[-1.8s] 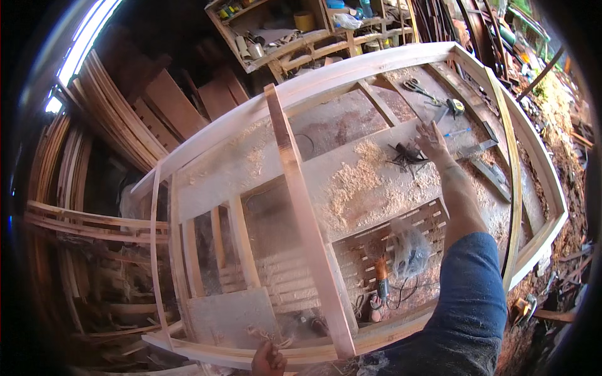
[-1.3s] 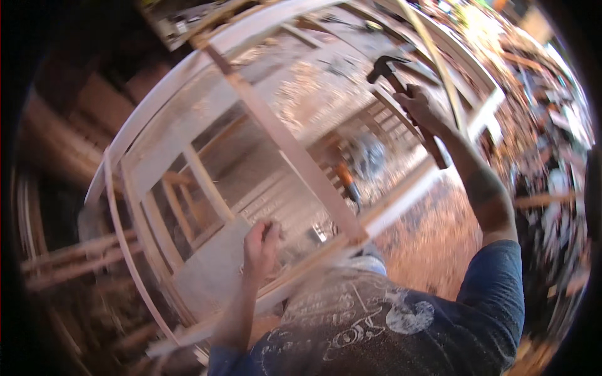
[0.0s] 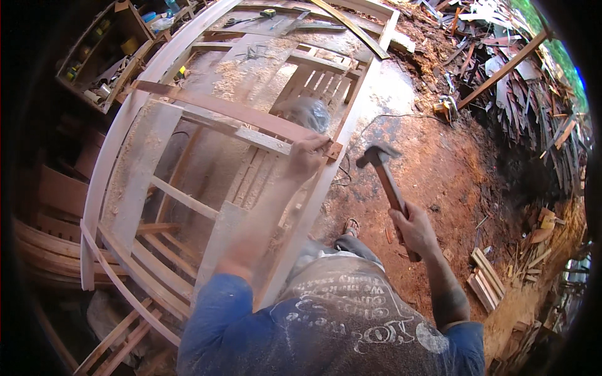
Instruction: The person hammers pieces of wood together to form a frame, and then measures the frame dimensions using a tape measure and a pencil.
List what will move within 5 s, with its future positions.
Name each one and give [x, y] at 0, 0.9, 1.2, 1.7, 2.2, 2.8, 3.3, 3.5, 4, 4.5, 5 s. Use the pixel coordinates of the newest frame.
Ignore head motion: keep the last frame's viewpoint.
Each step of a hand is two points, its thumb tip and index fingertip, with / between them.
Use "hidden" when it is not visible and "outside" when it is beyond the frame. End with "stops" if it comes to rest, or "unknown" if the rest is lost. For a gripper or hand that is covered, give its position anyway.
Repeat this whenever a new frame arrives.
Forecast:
claw hammer with wooden handle: [389, 186] [409, 108] [365, 148] [386, 152] [405, 202] [383, 179] [383, 173] [376, 174] [480, 146] [537, 214] [437, 174]
reddish wooden slat with dark end: [240, 113] [239, 113] [242, 111] [239, 112] [235, 119] [233, 127] [232, 128] [231, 128] [229, 128] [227, 127] [236, 125]
left hand: [328, 148]/[331, 142] [329, 150]/[332, 144] [336, 148]/[336, 145] [330, 149]/[333, 143] [283, 116]/[279, 119] [281, 126]/[278, 131] [285, 125]/[282, 131] [286, 124]/[280, 128] [282, 125]/[280, 129] [283, 125]/[279, 130] [289, 120]/[285, 123]
right hand: [393, 212]/[394, 216] [400, 162]/[409, 164] [373, 177]/[384, 178] [388, 182]/[395, 187] [403, 225]/[403, 232] [388, 219]/[394, 217] [384, 211]/[394, 215] [380, 210]/[388, 212] [430, 203]/[426, 205] [482, 192]/[464, 181] [408, 200]/[405, 194]

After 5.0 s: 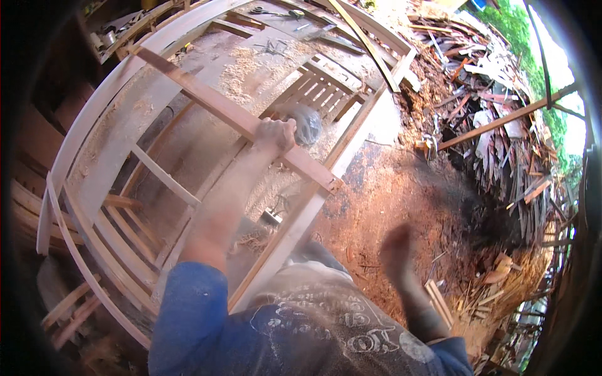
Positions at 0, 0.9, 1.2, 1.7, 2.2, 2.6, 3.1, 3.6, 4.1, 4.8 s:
claw hammer with wooden handle: [428, 202] [427, 197] [369, 180] [359, 200] [309, 328] outside outside outside outside outside
large rectangular wooden frame: [230, 127] [230, 127] [230, 127] [230, 127] [230, 127] [230, 127] [230, 127] [230, 127] [230, 127] [74, 188]
reddish wooden slat with dark end: [237, 116] [235, 115] [168, 112] [168, 112] [168, 112] [168, 112] [168, 112] [168, 112] [168, 112] [58, 156]
pale pink wooden slat: [83, 268] [83, 268] [83, 268] [83, 268] [83, 268] [83, 268] [83, 268] [83, 268] [83, 268] [91, 241]
left hand: [293, 124]/[288, 126] [288, 115]/[290, 114] [270, 160]/[266, 167] [301, 328]/[301, 324] [293, 370]/[293, 368] outside outside outside [63, 286]/[66, 289] [45, 221]/[46, 220]
right hand: [403, 221]/[398, 215] [402, 217]/[399, 212] [376, 210]/[380, 210] [368, 217]/[369, 214] [314, 338]/[310, 330] outside outside outside outside outside

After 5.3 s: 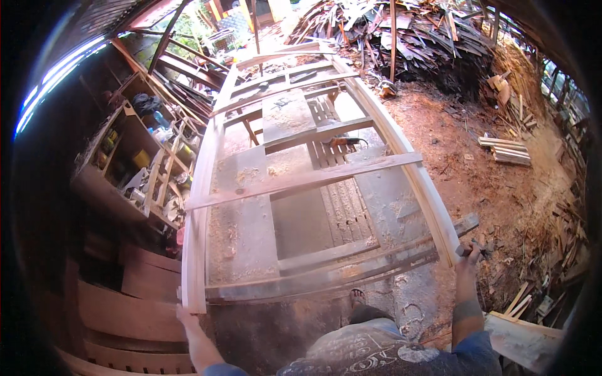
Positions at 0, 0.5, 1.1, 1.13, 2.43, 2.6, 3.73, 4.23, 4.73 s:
claw hammer with wooden handle: [468, 251] [454, 322] outside [401, 373] [487, 254] [499, 231] [480, 234] [482, 230] [486, 216]
large rectangular wooden frame: [296, 122] [296, 138] stops
pale pink wooden slat: [306, 179] [298, 184] [328, 251] [330, 253] [361, 258] [354, 259] stops
left hand: [179, 303]/[180, 303] [243, 191]/[245, 190] [251, 250]/[250, 250] [252, 256]/[251, 257] [443, 227]/[447, 222] [441, 226]/[445, 221] [418, 236]/[395, 248] stops
right hand: [461, 248]/[464, 246] [463, 310]/[459, 309] [422, 369]/[419, 367] [425, 363]/[422, 362] [489, 273]/[490, 272] [498, 255]/[500, 254] [488, 250]/[490, 248] [495, 238]/[495, 240] [492, 235]/[494, 234]

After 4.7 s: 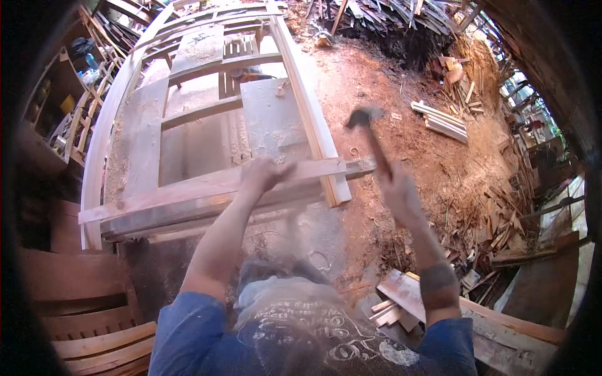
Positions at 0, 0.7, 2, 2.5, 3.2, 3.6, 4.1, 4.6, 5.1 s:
claw hammer with wooden handle: [374, 148] [474, 184] [331, 146] [126, 155] [95, 155] [101, 137] [123, 122] [124, 117] [126, 111]
pale pink wooden slat: [212, 184] [204, 188] [170, 213] stops
left hand: [293, 166]/[269, 173] [288, 163]/[263, 175] [161, 369]/[165, 368] [146, 329]/[151, 331] [97, 287]/[100, 292] [72, 224]/[74, 226] [82, 163]/[83, 168] [95, 122]/[96, 125] [103, 97]/[103, 100]
right hand: [381, 171]/[386, 173] [431, 183]/[412, 187] [348, 167]/[355, 169] [142, 147]/[143, 153] [113, 163]/[114, 168] [117, 147]/[121, 149] [137, 128]/[143, 129] [136, 51]/[138, 53] [174, 30]/[177, 32]

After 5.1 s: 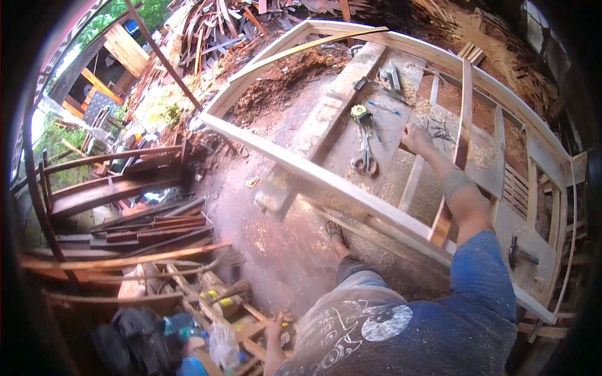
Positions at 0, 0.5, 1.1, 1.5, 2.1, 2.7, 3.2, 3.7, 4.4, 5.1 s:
yellow and black tape measure: [360, 114] [360, 114] [367, 109] [209, 163] [189, 191] [155, 168] [174, 170] [176, 156] [188, 131] [187, 133]
blue pencil: [384, 108] [384, 108] [372, 105] [224, 155] [201, 175] [364, 45] [341, 24] [301, 47] [292, 46] [294, 44]
left hand: [282, 315]/[282, 316] [258, 268]/[259, 271] [255, 167]/[260, 165] [212, 173]/[215, 157] [191, 191]/[196, 180] [171, 195]/[173, 196] [189, 150]/[189, 155] [204, 132]/[204, 137] [196, 140]/[195, 145] [196, 138]/[196, 143]
right hand: [406, 133]/[408, 133] [386, 105]/[392, 105] [365, 119]/[378, 112] [218, 164]/[226, 170] [195, 184]/[205, 189] [361, 41]/[360, 46] [335, 29]/[345, 35] [297, 53]/[300, 56] [290, 51]/[290, 53] [292, 49]/[293, 50]

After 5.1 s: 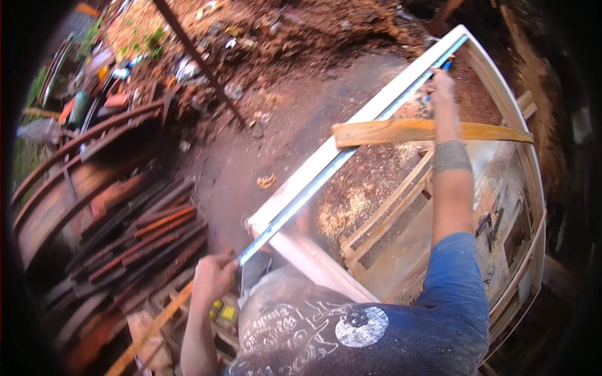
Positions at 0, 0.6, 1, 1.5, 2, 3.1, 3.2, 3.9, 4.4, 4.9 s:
yellow and black tape measure: [222, 277] [221, 299] [219, 298] [221, 298] [216, 298] [232, 316] [229, 315] [217, 305] stops
blue pencil: [445, 69] [448, 82] [449, 80] [449, 80] [455, 82] [442, 73] [447, 75] stops

